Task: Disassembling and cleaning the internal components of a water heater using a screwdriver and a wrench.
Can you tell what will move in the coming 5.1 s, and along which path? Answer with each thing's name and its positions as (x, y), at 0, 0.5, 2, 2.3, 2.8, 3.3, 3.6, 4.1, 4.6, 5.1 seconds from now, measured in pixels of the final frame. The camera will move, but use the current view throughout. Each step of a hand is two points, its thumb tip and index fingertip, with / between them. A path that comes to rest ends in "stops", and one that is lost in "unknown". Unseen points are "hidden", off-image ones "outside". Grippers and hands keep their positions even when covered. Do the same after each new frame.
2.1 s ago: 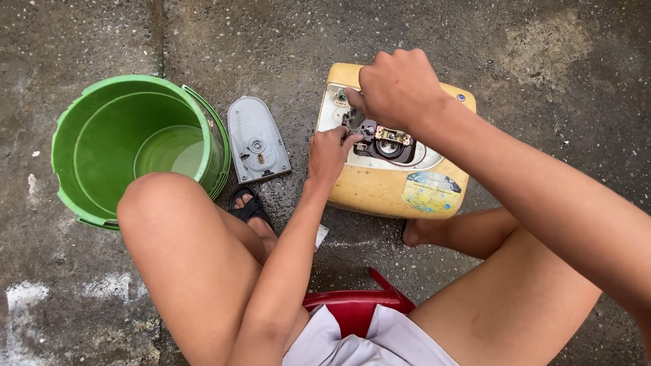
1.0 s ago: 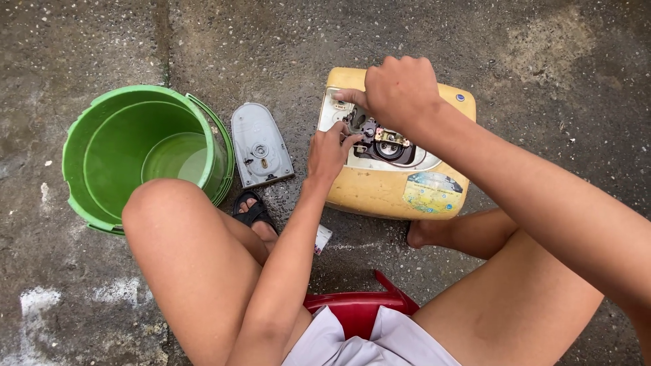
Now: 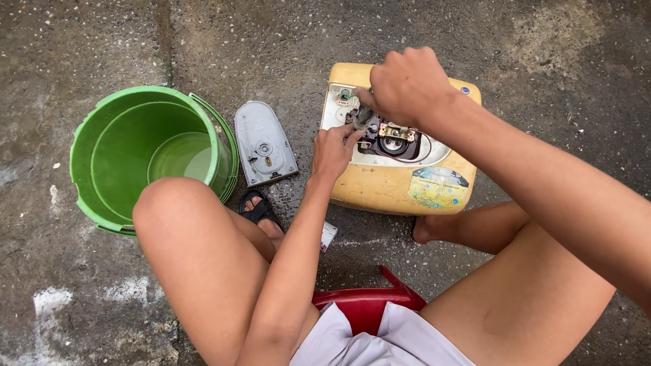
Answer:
grey and black screwdriver: (364, 113) (359, 104) (357, 119) (359, 117) (358, 124) (355, 122) (353, 122) (357, 120) (344, 118) hidden
left hand: (362, 131)/(360, 125) (360, 130)/(356, 122) (362, 135)/(352, 137) (363, 135)/(353, 131) (361, 139)/(355, 136) (359, 139)/(345, 130) (360, 137)/(345, 130) (353, 135)/(347, 137) (351, 137)/(346, 139) (341, 141)/(342, 134)
right hand: (355, 91)/(393, 92) (347, 102)/(378, 85) (339, 111)/(393, 110) (371, 107)/(371, 92) (379, 143)/(373, 118) (370, 123)/(385, 116) (365, 127)/(376, 115) (359, 126)/(368, 113) (350, 124)/(349, 103) (327, 128)/(339, 133)

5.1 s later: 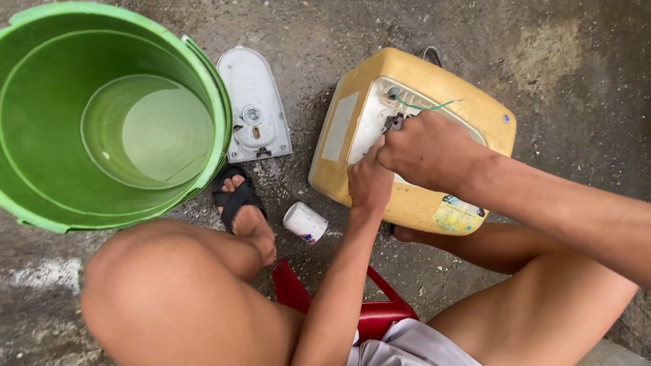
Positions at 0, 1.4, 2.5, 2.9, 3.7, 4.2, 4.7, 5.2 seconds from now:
grey and black screwdriver: hidden hidden (465, 219) (468, 198) (474, 194) (475, 198) (478, 192) (479, 118)
left hand: (384, 150)/(386, 143) (258, 153)/(254, 156) (267, 128)/(268, 131) (389, 120)/(390, 118) (416, 130)/(415, 127) (423, 135)/(426, 136) (438, 140)/(441, 139) (418, 124)/(419, 123)
right hand: (400, 152)/(414, 163) (435, 160)/(438, 168) (468, 235)/(448, 193) (467, 218)/(454, 171) (480, 219)/(462, 171) (479, 221)/(462, 173) (484, 214)/(468, 171) (496, 131)/(449, 118)

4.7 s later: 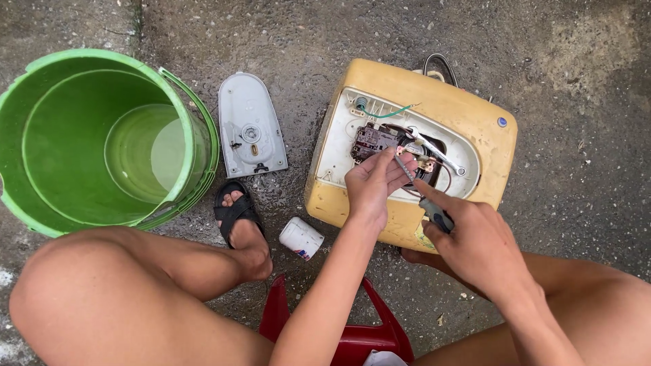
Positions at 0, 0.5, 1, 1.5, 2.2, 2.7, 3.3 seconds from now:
grey and black screwdriver: (427, 204) (422, 123) (405, 114) (399, 105) (389, 91) (391, 101) (420, 106)
green wire: (384, 115) (384, 115) (384, 115) (384, 115) (384, 115) (384, 115) (383, 101)
left hand: (392, 149)/(400, 148) (375, 133)/(382, 132) (370, 126)/(385, 129) (363, 141)/(357, 134) (374, 124)/(367, 119) (376, 125)/(369, 116) (381, 106)/(384, 105)
right hand: (433, 230)/(418, 181) (437, 135)/(395, 125) (418, 126)/(380, 117) (399, 103)/(399, 114) (409, 96)/(398, 89) (375, 72)/(457, 80) (445, 120)/(455, 91)

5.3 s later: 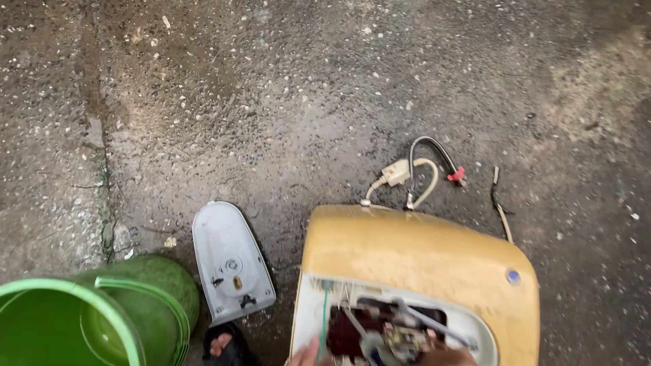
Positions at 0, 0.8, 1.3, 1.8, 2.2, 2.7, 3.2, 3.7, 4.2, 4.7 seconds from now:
grey and black screwdriver: hidden hidden (390, 332) outside outside outside outside outside outside outside
green wire: hidden (347, 325) (311, 328) (318, 341) (327, 330) (324, 341) (324, 341) (321, 365) outside outside

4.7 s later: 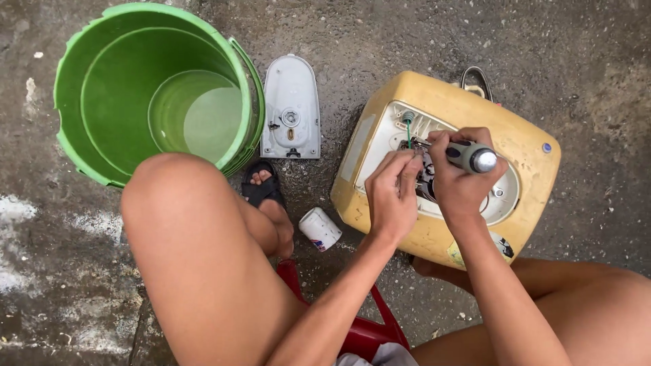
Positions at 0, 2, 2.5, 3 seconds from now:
green wire: (409, 134) (382, 176) (384, 201) (386, 222)
left hand: (416, 161)/(428, 170) (385, 199)/(384, 190) unknown

